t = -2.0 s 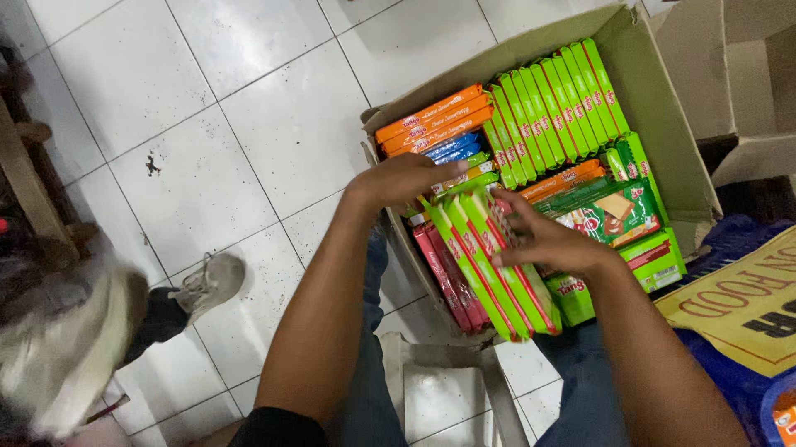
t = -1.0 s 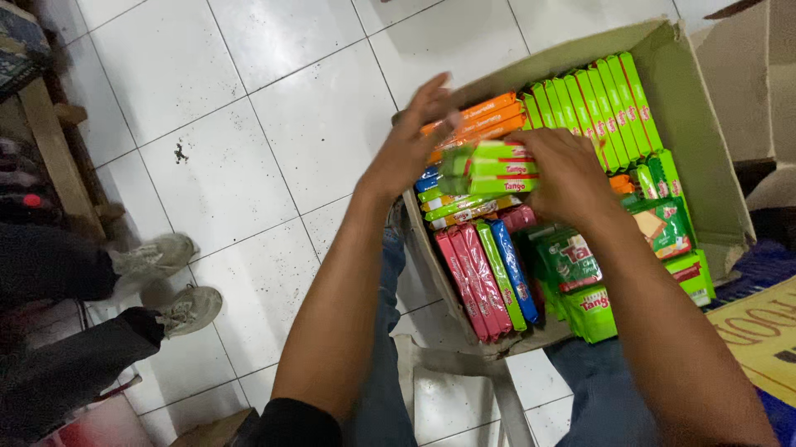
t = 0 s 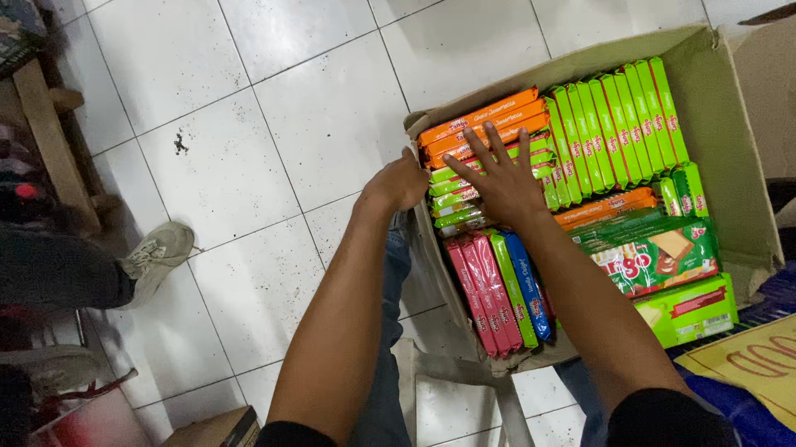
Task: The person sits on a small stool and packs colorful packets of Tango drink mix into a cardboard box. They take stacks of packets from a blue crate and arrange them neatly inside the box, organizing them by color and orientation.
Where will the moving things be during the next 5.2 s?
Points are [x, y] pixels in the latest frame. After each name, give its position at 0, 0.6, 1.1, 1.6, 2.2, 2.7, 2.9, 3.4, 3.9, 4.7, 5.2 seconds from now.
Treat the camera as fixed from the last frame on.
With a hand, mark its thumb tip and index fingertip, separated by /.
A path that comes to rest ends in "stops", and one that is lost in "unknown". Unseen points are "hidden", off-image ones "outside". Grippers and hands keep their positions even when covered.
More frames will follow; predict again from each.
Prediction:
stack of dark green Tango packets: [647, 257] [647, 257] [621, 271] [615, 261] [515, 208] [512, 222] [508, 218] [496, 215] [508, 211] stops
left hand: [427, 172]/[406, 151] [427, 172]/[408, 139] [438, 171]/[429, 130] [430, 171]/[426, 128] [427, 180]/[422, 147] [432, 183]/[424, 147] [431, 181]/[426, 147] [434, 187]/[424, 152] [437, 190]/[434, 152] [462, 188]/[465, 159] [479, 214]/[478, 160]
right hand: [478, 202]/[446, 157] [491, 204]/[482, 145] [632, 301]/[611, 247] [632, 282]/[601, 226] [517, 238]/[499, 189] [519, 249]/[501, 210] [508, 243]/[487, 204] [465, 263]/[458, 219] [514, 277]/[532, 264] [517, 244]/[536, 229] [530, 228]/[538, 216]

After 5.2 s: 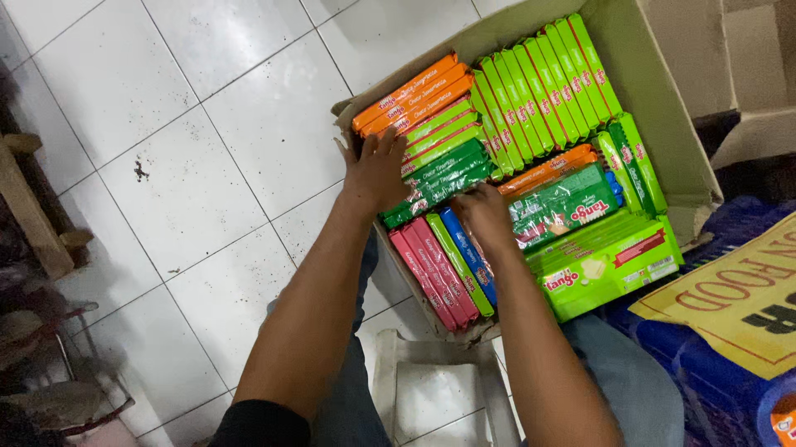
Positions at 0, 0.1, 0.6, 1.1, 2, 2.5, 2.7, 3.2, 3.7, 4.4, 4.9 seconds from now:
stack of dark green Tango packets: [557, 207] [557, 207] [557, 207] [557, 207] [557, 207] [550, 220] [559, 214] [605, 144] [570, 138] [538, 181] [525, 107]
left hand: [412, 192]/[405, 140] [422, 209]/[410, 139] [436, 217]/[434, 151] [433, 213]/[433, 152] [447, 206]/[431, 134] [493, 225]/[503, 180] [490, 233]/[505, 186] [583, 179]/[547, 128] [565, 184]/[544, 153] [504, 157]/[490, 151] [377, 122]/[330, 142]
right hand: [466, 200]/[476, 187] [487, 187]/[495, 180] [448, 79]/[457, 62] [450, 95]/[460, 81] [500, 166]/[512, 115] [557, 227]/[535, 197] [568, 217]/[541, 190] [609, 173]/[566, 140] [583, 124]/[591, 103] [571, 192]/[551, 134] [503, 126]/[549, 107]

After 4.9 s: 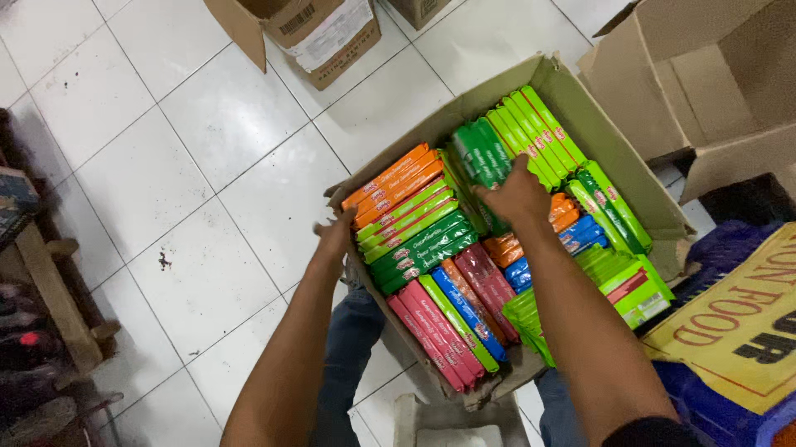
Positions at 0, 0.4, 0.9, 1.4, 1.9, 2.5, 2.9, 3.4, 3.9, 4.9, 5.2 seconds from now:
stack of dark green Tango packets: [486, 171] [463, 177] [458, 176] [463, 180] [464, 179] [471, 178] stops
stack of light green Tango packets: [597, 302] [597, 302] [597, 302] [597, 302] [597, 302] [597, 302] [597, 302] [597, 302] [586, 311] [606, 309] [577, 240]
left hand: [359, 202]/[323, 221] [361, 183]/[361, 204] [351, 181]/[349, 203] [414, 220]/[397, 181] [465, 211]/[431, 165] [468, 214]/[442, 175] [469, 212]/[442, 177] [524, 276]/[504, 232] [499, 291]/[495, 249] [534, 298]/[520, 264] [549, 225]/[548, 202]
right hand: [472, 189]/[511, 166] [465, 177]/[477, 150] [457, 183]/[471, 153] [468, 183]/[479, 152] [468, 183]/[478, 153] [472, 184]/[478, 154] [469, 184]/[477, 154] [528, 237]/[543, 200] [574, 338]/[552, 304] [590, 304]/[642, 300] [578, 294]/[608, 220]

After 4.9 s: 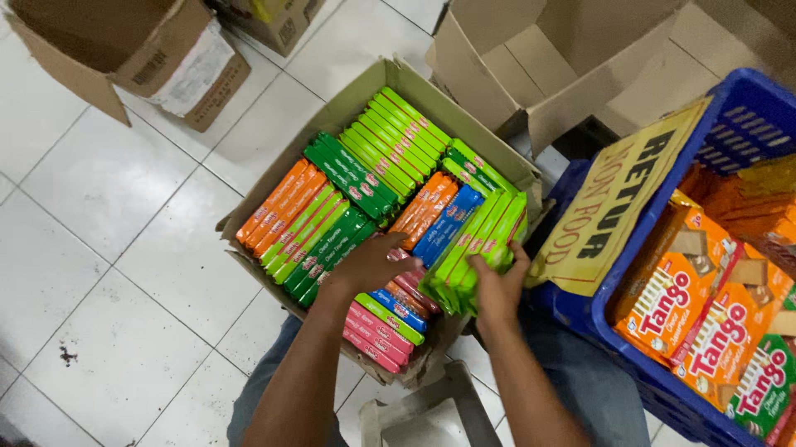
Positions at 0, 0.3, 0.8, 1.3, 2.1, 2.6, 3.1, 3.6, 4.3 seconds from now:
stack of light green Tango packets: [479, 252] [416, 198] [366, 196] [365, 126] [349, 149] [347, 149] [341, 160] stops
stack of light green Tango packets: hidden [460, 273] [460, 273] [460, 273] [460, 273] [460, 273] [468, 261] [467, 253] [397, 213]
left hand: [418, 261]/[406, 238] [395, 192]/[403, 176] [353, 186]/[335, 193] [308, 165]/[299, 183] [344, 241]/[331, 226] [345, 240]/[334, 223] [377, 256]/[374, 230] [375, 257]/[374, 228] [391, 210]/[386, 196]
right hand: [468, 253]/[509, 238] [436, 242]/[447, 177] [374, 223]/[398, 183] [380, 152]/[397, 116] [385, 156]/[381, 138] [385, 156]/[383, 136] [469, 277]/[432, 255] [463, 261]/[433, 249] [418, 182]/[411, 185]

